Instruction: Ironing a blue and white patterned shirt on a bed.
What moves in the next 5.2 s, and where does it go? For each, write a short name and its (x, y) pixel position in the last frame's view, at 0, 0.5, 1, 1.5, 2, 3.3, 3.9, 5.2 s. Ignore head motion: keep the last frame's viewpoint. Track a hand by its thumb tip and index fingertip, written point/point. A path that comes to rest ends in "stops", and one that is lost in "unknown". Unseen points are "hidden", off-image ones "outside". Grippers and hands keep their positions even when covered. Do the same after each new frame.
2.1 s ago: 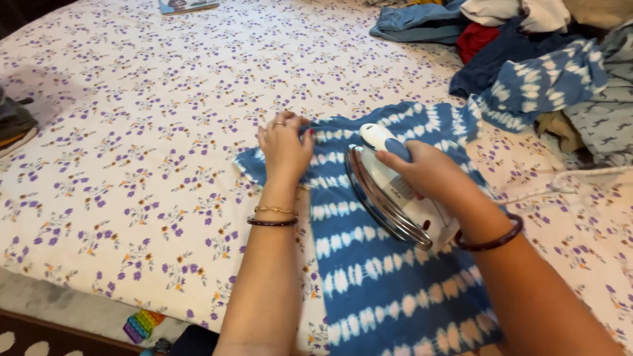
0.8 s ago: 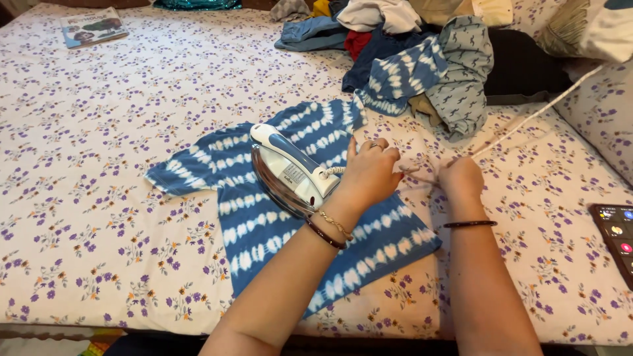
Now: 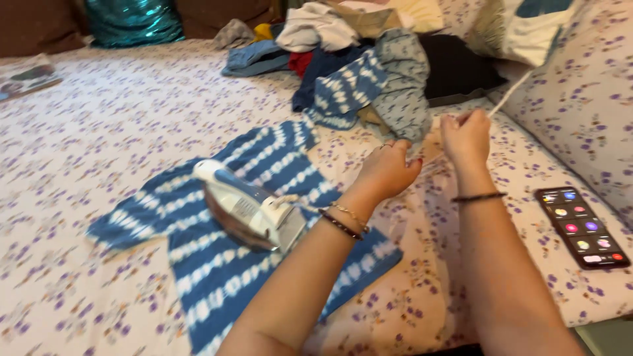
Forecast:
white and blue electric iron: (247, 209) (247, 209) (247, 209) (247, 209) (247, 209) (246, 208) (245, 239) (197, 226)
leaf-print cushion: (519, 30) (516, 17) (539, 22) (544, 98) (531, 107) (440, 129) hidden hidden
left hand: (420, 163)/(410, 149) (438, 168)/(435, 141) (420, 174)/(428, 159) (439, 177)/(441, 161) (395, 185)/(393, 184) (141, 212)/(111, 213) (170, 218)/(164, 231) (143, 219)/(130, 211)
right hand: (444, 117)/(463, 121) (494, 56)/(522, 55) (555, 33)/(551, 35) (523, 149)/(543, 156) (458, 155)/(474, 134) (220, 194)/(238, 174) (220, 221)/(246, 210) (168, 197)/(194, 205)

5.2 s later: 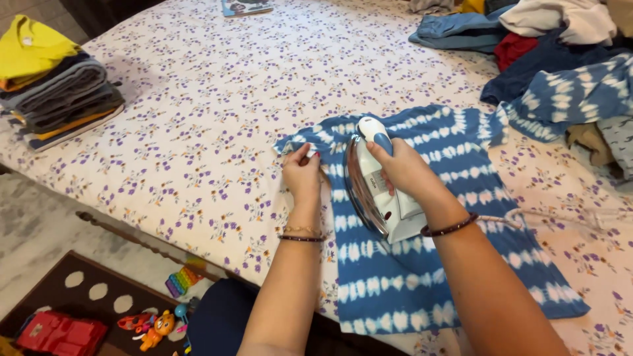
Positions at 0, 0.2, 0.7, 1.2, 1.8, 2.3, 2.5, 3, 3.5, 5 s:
white and blue electric iron: (381, 183) (394, 215) (367, 196) (387, 239) (432, 272) (425, 178) (421, 176) (414, 170) (382, 133) (365, 133)
blue and white tie-dye shirt: (415, 213) (420, 212) (434, 220) (434, 221) (426, 216) (422, 215) (416, 215) (407, 212) (414, 201) (414, 194)
left hand: (316, 154)/(307, 143) (314, 153)/(303, 142) (311, 154)/(304, 141) (308, 156)/(301, 142) (307, 150)/(297, 139) (338, 112)/(337, 104) (364, 109)/(356, 105) (368, 116)/(359, 111) (312, 131)/(302, 133) (285, 124)/(292, 121)
right hand: (368, 144)/(381, 161) (373, 175)/(382, 193) (352, 157)/(369, 172) (368, 202)/(385, 218) (417, 264)/(424, 262) (410, 145)/(427, 156) (407, 138)/(426, 153) (403, 133)/(420, 148) (370, 98)/(387, 113) (351, 94)/(365, 114)

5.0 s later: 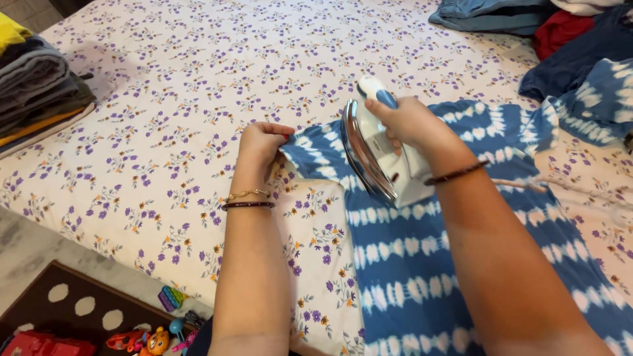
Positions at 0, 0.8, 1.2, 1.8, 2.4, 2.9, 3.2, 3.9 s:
white and blue electric iron: (383, 148) (384, 155) (381, 147) (367, 150) (362, 141) (352, 137) (348, 141) (369, 151)
blue and white tie-dye shirt: (445, 227) (442, 227) (441, 221) (449, 218) (449, 218) (439, 248) stops
left hand: (285, 137)/(293, 132) (282, 144)/(284, 135) (280, 143)/(266, 134) (282, 140)/(283, 141) (274, 133)/(275, 136) (252, 113)/(254, 111) (249, 113)/(251, 111) (285, 111)/(286, 107)
right hand: (366, 103)/(383, 126) (367, 141)/(389, 146) (364, 128)/(385, 134) (355, 144)/(377, 124) (343, 126)/(379, 116) (331, 122)/(370, 114) (330, 128)/(366, 117) (349, 121)/(388, 125)

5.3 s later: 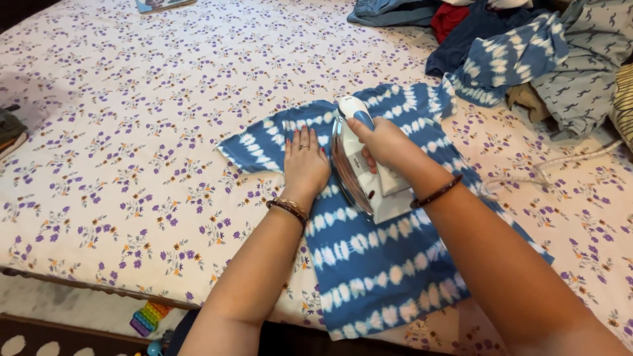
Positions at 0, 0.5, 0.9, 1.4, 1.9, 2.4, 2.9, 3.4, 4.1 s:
white and blue electric iron: (368, 165) (405, 173) (387, 128) (437, 149) (429, 142) (426, 139) (404, 127) (397, 137) (401, 135)
blue and white tie-dye shirt: (376, 208) (376, 208) (376, 208) (376, 208) (381, 191) (376, 195) (370, 180) (363, 185) (380, 182)
left hand: (321, 148)/(310, 129) (326, 147)/(308, 123) (319, 135)/(305, 107) (347, 127)/(336, 101) (371, 85)/(369, 73) (374, 89)/(372, 85) (423, 81)/(376, 74) (411, 107)/(362, 77) (414, 112)/(380, 74)
right hand: (349, 121)/(363, 137) (386, 133)/(398, 153) (372, 89)/(384, 114) (423, 108)/(429, 129) (417, 101)/(425, 123) (414, 99)/(420, 121) (425, 72)/(419, 92) (422, 95)/(430, 111) (447, 103)/(450, 104)

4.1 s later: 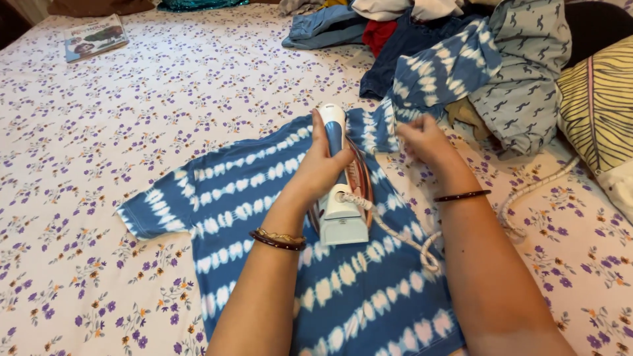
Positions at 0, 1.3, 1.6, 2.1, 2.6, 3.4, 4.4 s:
white and blue electric iron: (340, 178) (341, 185) (341, 185) (342, 184) (337, 181) (344, 185) (371, 131)
blue and white tie-dye shorts: (443, 71) (463, 61) stops
left hand: (349, 152)/(309, 112) (351, 162)/(316, 116) (351, 162)/(317, 115) (352, 158)/(317, 113) (348, 157)/(314, 112) (349, 148)/(321, 112) (257, 186)/(231, 166)
right hand: (395, 131)/(401, 132) (397, 100)/(415, 119) (397, 104)/(409, 117) (394, 121)/(403, 131) (390, 117)/(398, 117) (401, 102)/(412, 90) (347, 100)/(357, 78)

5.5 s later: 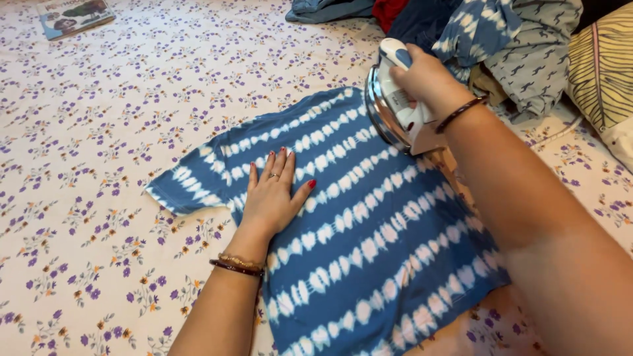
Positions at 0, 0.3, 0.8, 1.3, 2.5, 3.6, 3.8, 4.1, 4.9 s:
white and blue electric iron: (402, 101) (423, 106) (444, 122) (453, 164) (340, 243) (414, 247) (416, 241) (397, 199) (431, 204)
left hand: (311, 184)/(289, 153) (311, 183)/(290, 153) (309, 186)/(288, 154) (254, 160)/(251, 152) (273, 184)/(258, 160) (308, 197)/(283, 174) (331, 200)/(313, 168) (330, 201)/(313, 175) (334, 201)/(316, 175)
right hand: (392, 70)/(406, 42) (415, 75)/(425, 54) (436, 93)/(449, 69) (434, 126)/(444, 79) (317, 214)/(327, 167) (397, 209)/(411, 157) (399, 205)/(415, 158) (386, 167)/(406, 123) (419, 169)/(440, 125)

